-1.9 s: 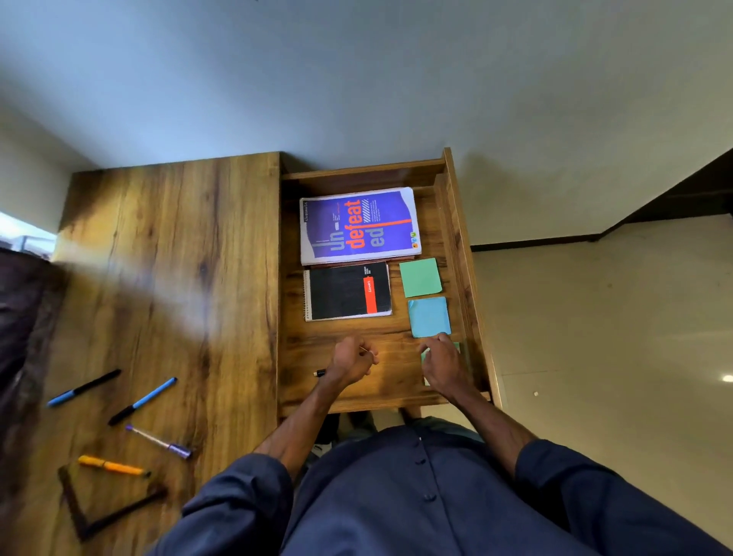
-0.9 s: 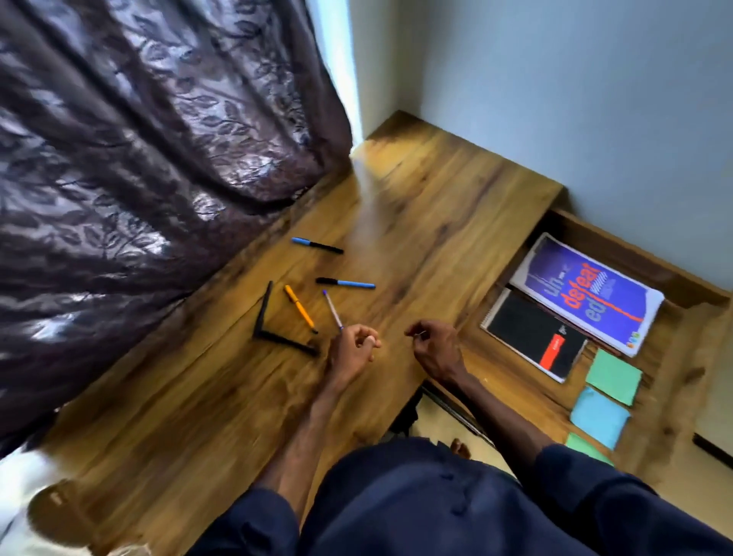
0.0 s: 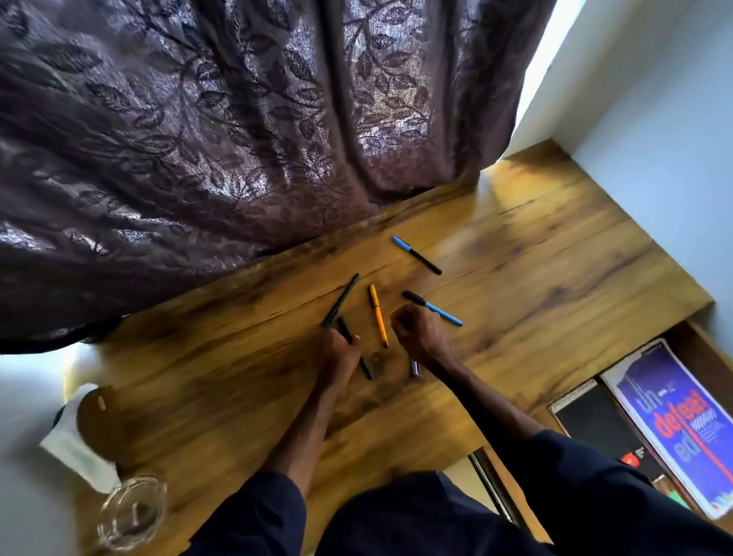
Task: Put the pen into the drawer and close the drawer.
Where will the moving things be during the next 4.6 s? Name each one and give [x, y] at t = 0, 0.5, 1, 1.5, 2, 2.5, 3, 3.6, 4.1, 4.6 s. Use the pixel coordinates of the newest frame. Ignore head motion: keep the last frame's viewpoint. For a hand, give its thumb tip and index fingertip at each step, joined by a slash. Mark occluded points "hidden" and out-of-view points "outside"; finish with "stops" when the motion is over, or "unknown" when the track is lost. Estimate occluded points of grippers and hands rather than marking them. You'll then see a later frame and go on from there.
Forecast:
black pen: [359, 353] [360, 353] [441, 371] [569, 458] [629, 494] [599, 488] [578, 482] [573, 488] [598, 495] [606, 497]
orange pen: [379, 315] [378, 319] [471, 369] [584, 466] [614, 492] [571, 482] [546, 475] [533, 480] [549, 485] [548, 484]
left hand: [359, 335]/[340, 343] [362, 342]/[352, 354] [448, 362]/[433, 367] [568, 449]/[549, 444] [604, 479]/[596, 482] [548, 469]/[550, 469] [525, 451]/[519, 447] [522, 450]/[518, 442] [517, 456]/[517, 448] [521, 452]/[521, 451]
right hand: [400, 326]/[395, 326] [379, 317]/[383, 312] [465, 368]/[471, 368] [578, 464]/[583, 461] [607, 494]/[617, 489] [569, 496]/[577, 489] [548, 487]/[550, 480] [536, 495]/[538, 486] [550, 499]/[554, 491] [548, 498]/[552, 490]

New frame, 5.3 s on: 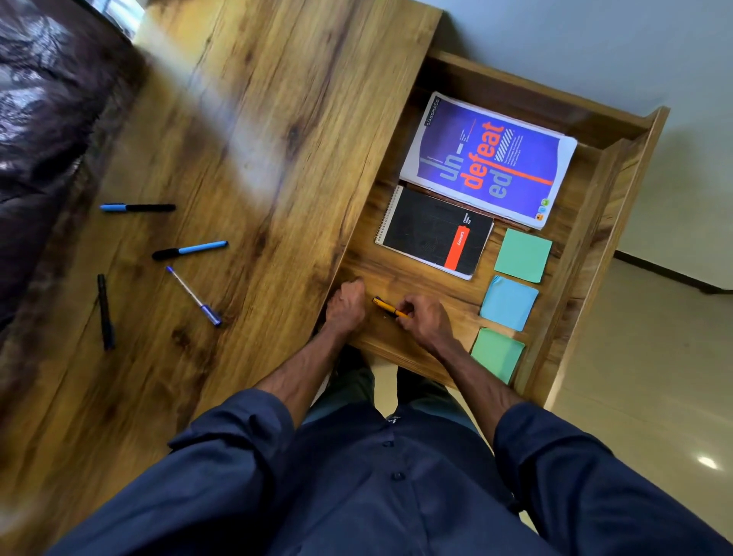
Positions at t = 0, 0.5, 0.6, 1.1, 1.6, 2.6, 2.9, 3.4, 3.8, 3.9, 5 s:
left hand: [357, 303]/[358, 295] [361, 309]/[361, 300] [361, 310]/[361, 300] [373, 305]/[374, 303] [374, 299]/[374, 299] [367, 302]/[369, 294] [367, 297]/[371, 293] [369, 299]/[374, 296] [367, 301]/[371, 296] [367, 301]/[371, 296] [175, 284]/[180, 275]
right hand: [399, 320]/[397, 312] [403, 311]/[404, 301] [409, 310]/[411, 300] [413, 312]/[414, 310] [415, 310]/[412, 306] [421, 307]/[417, 305] [422, 310]/[418, 304] [419, 316]/[415, 310] [419, 315]/[417, 313] [420, 316]/[417, 313] [180, 288]/[179, 292]

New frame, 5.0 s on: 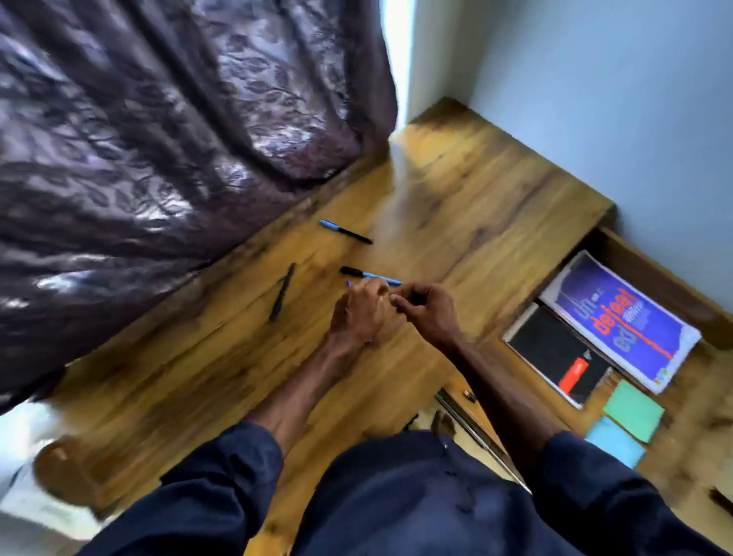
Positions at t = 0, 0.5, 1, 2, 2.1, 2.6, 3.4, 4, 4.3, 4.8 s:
black pen: [282, 292] [282, 292] [285, 287] [325, 274] [329, 278] [370, 294] [530, 374] [545, 384] [548, 394] [532, 408]
blue pen with black cap: [371, 276] [371, 276] [371, 276] [371, 276] [369, 276] [406, 288] [565, 385] [564, 390] [562, 395] [545, 410]
left hand: [383, 295]/[387, 290] [293, 315]/[295, 308] [283, 302]/[264, 296] [313, 255]/[312, 259] [318, 259]/[316, 263] [368, 278]/[358, 277] [533, 354]/[526, 353] [542, 362]/[541, 363] [530, 373]/[527, 363] [516, 375]/[519, 373]
right hand: [393, 299]/[394, 302] [346, 309]/[352, 317] [356, 306]/[354, 307] [369, 280]/[372, 270] [369, 281]/[369, 274] [401, 291]/[406, 286] [556, 387]/[561, 379] [554, 397]/[557, 387] [555, 408]/[557, 397] [543, 417]/[540, 408]

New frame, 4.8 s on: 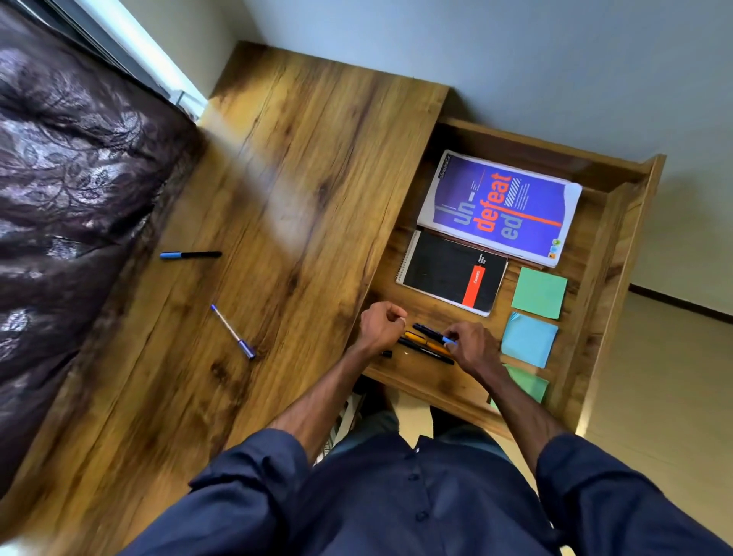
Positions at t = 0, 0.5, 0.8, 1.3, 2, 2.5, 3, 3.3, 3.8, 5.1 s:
blue pen with black cap: [443, 339] [447, 342] [450, 333] [452, 332] [462, 338] stops
black pen with blue cap: [190, 254] [190, 254] [190, 254] [190, 254] [190, 254] [190, 254] [190, 254] [189, 256] [238, 275] [470, 321]
clear ballpoint pen with purple-blue cap: [233, 331] [233, 331] [233, 331] [233, 331] [233, 331] [233, 331] [213, 322] [192, 306] [223, 304] [413, 311]
left hand: [402, 321]/[405, 317] [401, 328]/[405, 325] [400, 327]/[405, 325] [400, 326]/[405, 324] [334, 301]/[339, 296] [208, 332]/[206, 341] [208, 322]/[207, 321] [187, 302]/[180, 304] [216, 300]/[215, 301] [421, 302]/[420, 306]
right hand: [448, 344]/[445, 335] [454, 347]/[451, 339] [454, 339]/[450, 328] [458, 336]/[455, 334] [334, 296]/[338, 291] [239, 319]/[234, 318] [217, 272]/[212, 269] [205, 262]/[195, 247] [260, 275]/[264, 272] [480, 329]/[478, 325]

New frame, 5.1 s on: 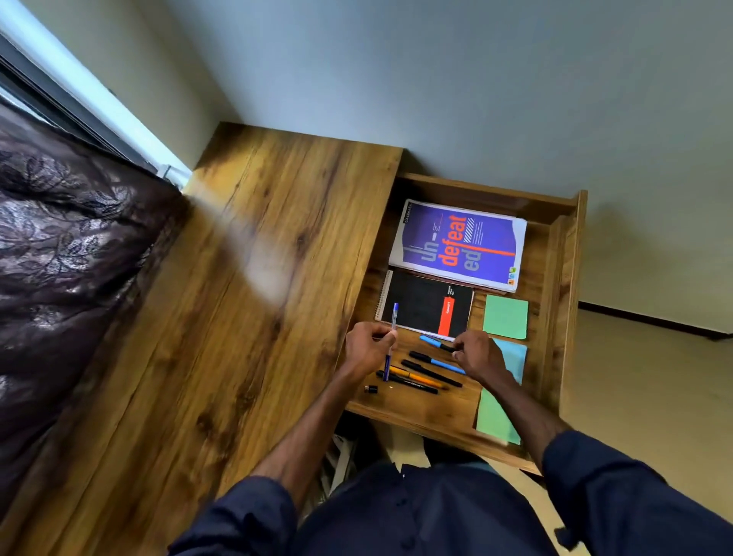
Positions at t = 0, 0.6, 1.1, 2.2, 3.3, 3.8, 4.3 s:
clear ballpoint pen with purple-blue cap: [391, 342] [398, 353] [408, 333] [441, 335] [453, 352] stops
left hand: [397, 331]/[396, 336] [403, 344]/[400, 344] [410, 330]/[402, 328] [396, 345]/[399, 346] [389, 346]/[391, 347] [415, 348]/[419, 351] [436, 364]/[438, 367]
right hand: [456, 354]/[454, 350] [459, 355]/[458, 354] [415, 351]/[412, 346] [441, 339]/[437, 331] [458, 335]/[450, 336] [489, 358]/[481, 352] [485, 378]/[477, 375]

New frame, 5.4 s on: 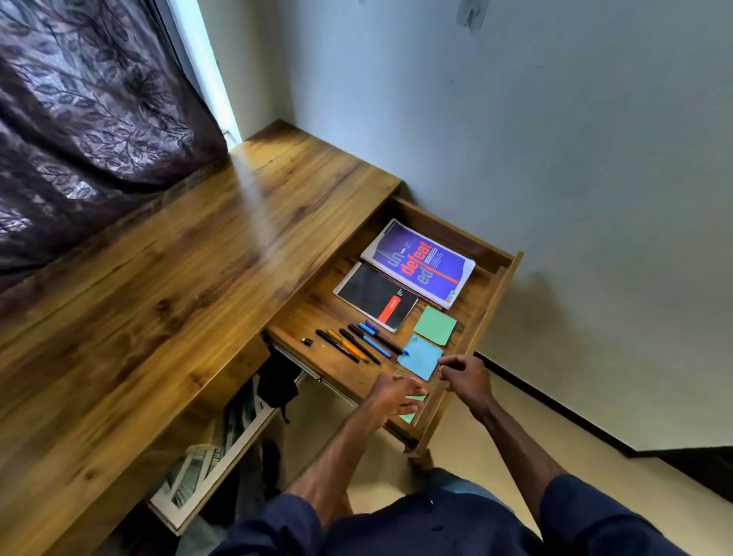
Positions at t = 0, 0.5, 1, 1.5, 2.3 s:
wooden drawer: [399, 310] [399, 310] [395, 290] [349, 266] [343, 243]
left hand: [419, 379]/[421, 384] [460, 327]/[483, 364] [423, 310]/[439, 337] [332, 269]/[360, 294] [303, 239]/[333, 255]
right hand: [442, 370]/[438, 364] [473, 328]/[472, 338] [455, 308]/[449, 309] [374, 248]/[381, 267] [336, 220]/[345, 238]

